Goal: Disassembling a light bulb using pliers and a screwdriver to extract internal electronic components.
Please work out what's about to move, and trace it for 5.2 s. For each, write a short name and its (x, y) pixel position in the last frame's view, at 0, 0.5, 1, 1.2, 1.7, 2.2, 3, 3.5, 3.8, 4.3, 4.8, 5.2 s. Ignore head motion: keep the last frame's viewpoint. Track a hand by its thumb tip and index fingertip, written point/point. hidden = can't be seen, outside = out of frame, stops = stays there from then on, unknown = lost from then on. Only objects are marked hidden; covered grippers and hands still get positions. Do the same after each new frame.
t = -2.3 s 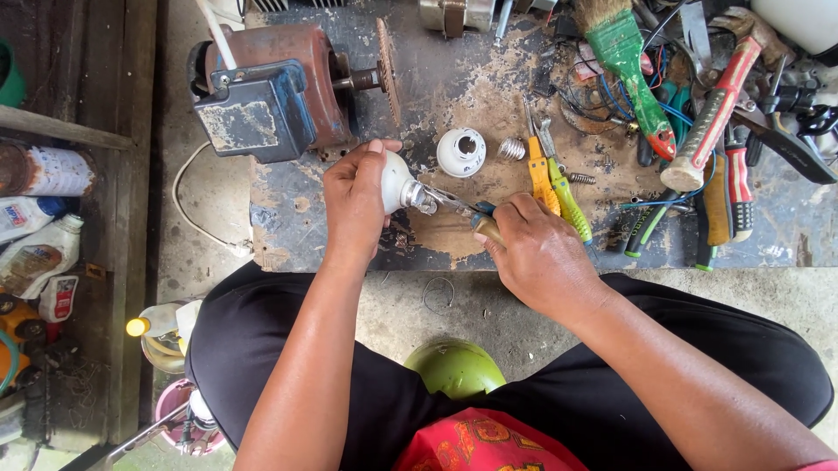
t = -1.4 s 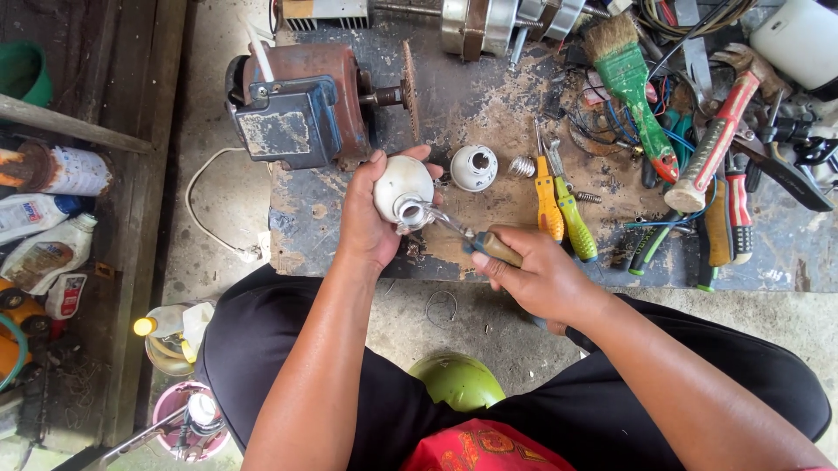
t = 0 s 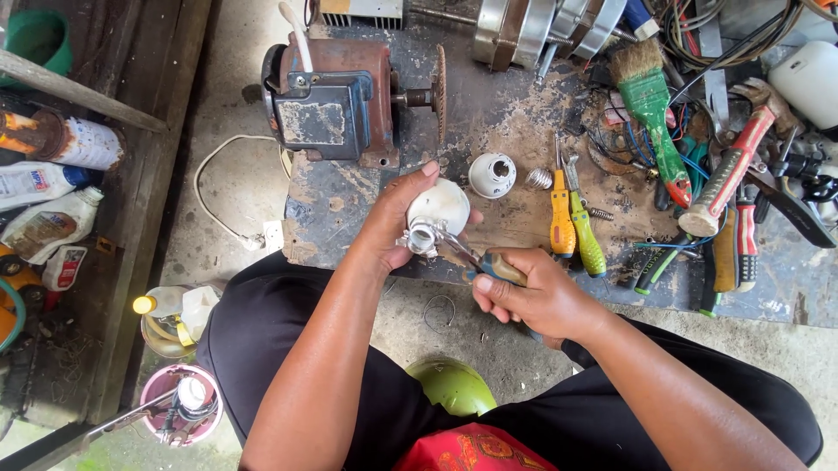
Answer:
large white bulb housing: (437, 209) (437, 202) (428, 178) (424, 178) (421, 180) (424, 182) (425, 184) (415, 180) (417, 181) (420, 189) (425, 200) (424, 192)
pliers with blue and tan handles: (479, 263) (470, 268) (496, 223) (496, 227) (493, 219) (491, 225) (481, 235) (498, 226) (490, 225) (484, 234) (480, 243) (476, 249)
torn metal bulb screw cap: (420, 239) (422, 241) (445, 217) (440, 214) (434, 215) (432, 215) (438, 214) (429, 214) (430, 215) (419, 229) (412, 238) (414, 230)
left hand: (435, 169)/(448, 193) (412, 169)/(454, 184) (404, 174)/(431, 144) (409, 177)/(429, 145) (418, 179)/(429, 154) (421, 177)/(427, 156) (409, 174)/(422, 150) (395, 160)/(415, 157) (401, 160)/(413, 153) (414, 165)/(435, 159) (424, 173)/(445, 170) (419, 163)/(451, 165)
right hand: (478, 277)/(490, 307) (476, 279)/(476, 305) (494, 244)/(493, 256) (501, 246)/(509, 240) (502, 239)/(510, 226) (499, 245)/(507, 235) (479, 249)/(501, 262) (495, 241)/(512, 235) (493, 242)/(508, 232) (497, 242)/(508, 241) (491, 244)/(504, 247) (470, 259)/(495, 276)

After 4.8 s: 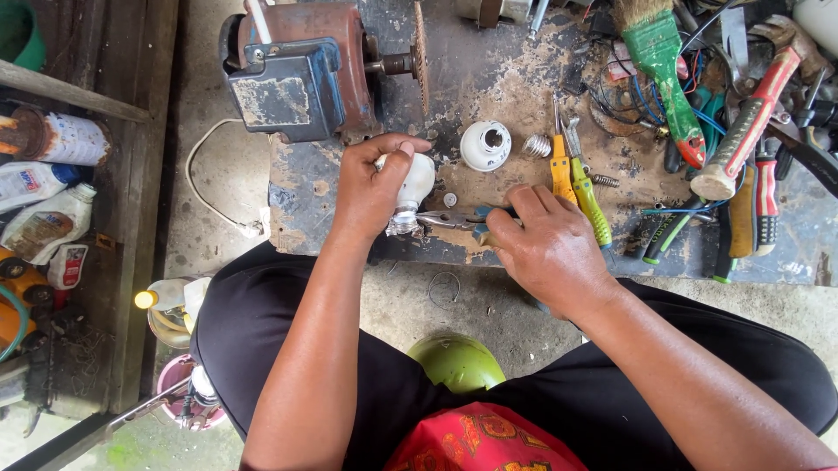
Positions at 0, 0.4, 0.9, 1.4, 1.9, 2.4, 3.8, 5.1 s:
large white bulb housing: (412, 181) (411, 173) (406, 166) (412, 167) (411, 163) (411, 159) (412, 158) (418, 161)
pliers with blue and tan handles: (475, 222) (469, 230) (479, 205) (484, 206) (482, 208) (480, 205) (477, 209) (488, 209)
torn metal bulb screw cap: (402, 222) (402, 215) (414, 208) (416, 210) (417, 204) (421, 199) (421, 198) (432, 198)
left hand: (409, 151)/(433, 146) (402, 142)/(437, 140) (392, 140)/(414, 129) (402, 138)/(416, 140) (398, 128)/(411, 142) (398, 130)/(407, 145) (390, 129)/(405, 140) (417, 136)/(422, 157)
right hand: (487, 223)/(501, 225) (464, 241)/(492, 258) (485, 221)/(499, 218) (499, 219)/(508, 210) (491, 221)/(514, 213) (495, 209)/(506, 222) (473, 221)/(495, 230) (517, 213)/(519, 219)

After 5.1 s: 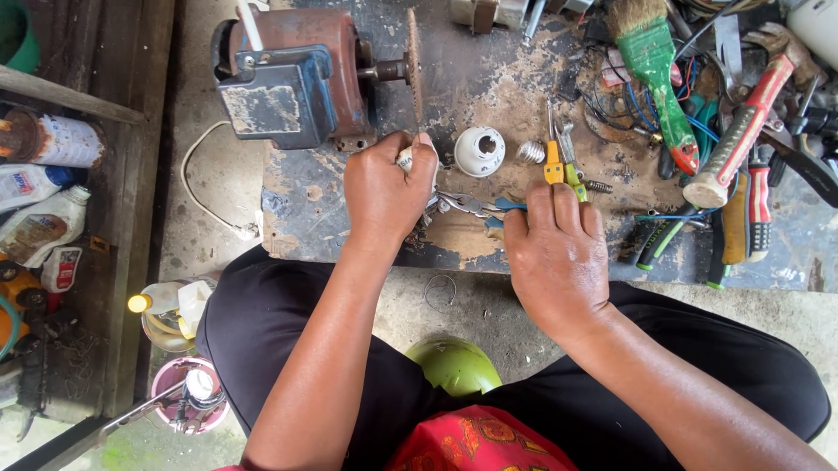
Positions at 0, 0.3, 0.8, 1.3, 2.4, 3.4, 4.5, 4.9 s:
large white bulb housing: (419, 164) (424, 162) (399, 166) (406, 172) (418, 180) (429, 177) (407, 173) (400, 157)
pliers with blue and tan handles: (490, 212) (494, 216) (468, 224) (484, 220) (492, 219) (479, 202) (479, 227) (487, 224)
torn metal bulb screw cap: (433, 201) (432, 201) (414, 204) (428, 207) hidden (448, 199) (425, 206) (430, 197)
left hand: (418, 139)/(423, 160) (414, 136)/(421, 166) (379, 141)/(407, 166) (383, 154)/(411, 155) (434, 168)/(433, 156) (434, 171)/(441, 157) (390, 160)/(426, 130) (378, 144)/(404, 112)
right hand: (519, 217)/(521, 222) (511, 221)/(517, 237) (465, 237)/(492, 266) (496, 244)/(509, 240) (515, 245)/(523, 233) (500, 220)/(501, 209) (485, 251)/(502, 259) (507, 238)/(509, 254)

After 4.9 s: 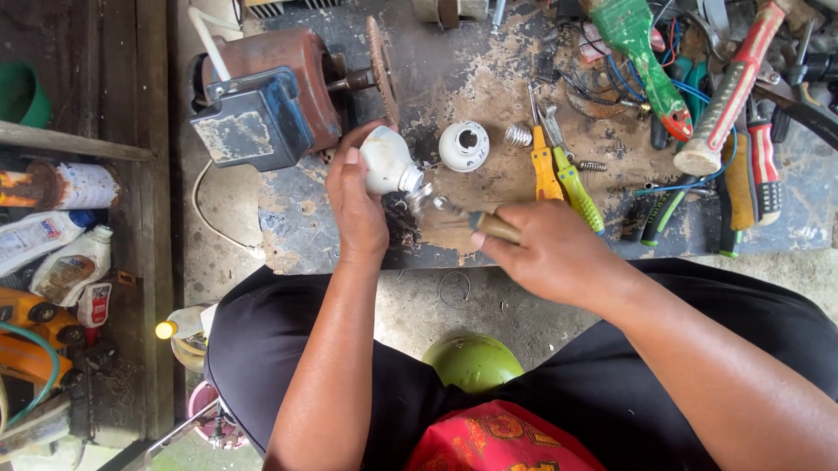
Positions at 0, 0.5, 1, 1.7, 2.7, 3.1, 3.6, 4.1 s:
large white bulb housing: (386, 161) (386, 161) (397, 159) (401, 155) (437, 73) stops
pliers with blue and tan handles: (473, 218) (509, 186) (513, 169) (476, 198) (574, 86) (570, 100) (546, 97) (546, 97)
torn metal bulb screw cap: (420, 198) (432, 183) stops
left hand: (357, 153)/(380, 118) (348, 150)/(371, 116) (365, 152)/(362, 122) (347, 154)/(378, 129) (425, 227)/(399, 160) (425, 204)/(413, 164) (438, 239)/(421, 163) (426, 202)/(406, 164)
right hand: (496, 229)/(501, 245) (525, 210)/(540, 204) (524, 198)/(540, 192) (493, 217)/(512, 222) (589, 106)/(613, 102) (569, 129)/(607, 102) (507, 181)/(515, 129) (538, 155)/(531, 122)

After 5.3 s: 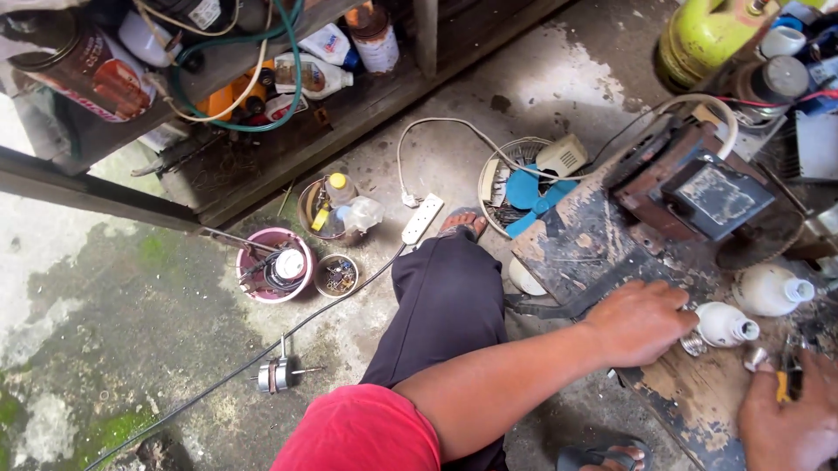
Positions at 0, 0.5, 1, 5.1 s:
green plastic bowl: outside outside outside (522, 4)
left hand: (668, 339)/(676, 333) (660, 334)/(684, 312) (676, 320)/(696, 301) (468, 51)/(470, 52)
right hand: (782, 381)/(814, 367) (658, 367)/(687, 331) (625, 362)/(632, 347) unknown

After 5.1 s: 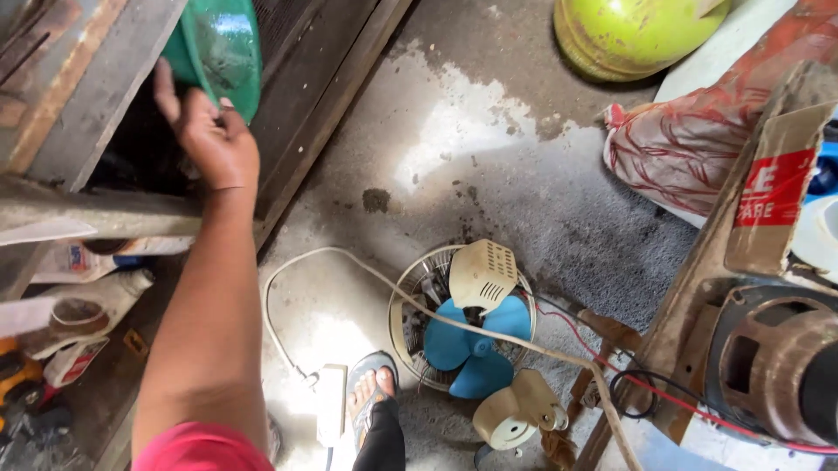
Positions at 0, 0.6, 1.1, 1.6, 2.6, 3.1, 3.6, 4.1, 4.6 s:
small white bulb housing: hidden hidden outside outside (657, 458) outside outside (581, 453) outside
green plastic bowl: (216, 55) (368, 80) (363, 247) outside outside outside outside outside outside
left hand: (230, 110)/(231, 113) (328, 126)/(326, 129) (295, 261)/(286, 263) outside outside outside outside outside outside

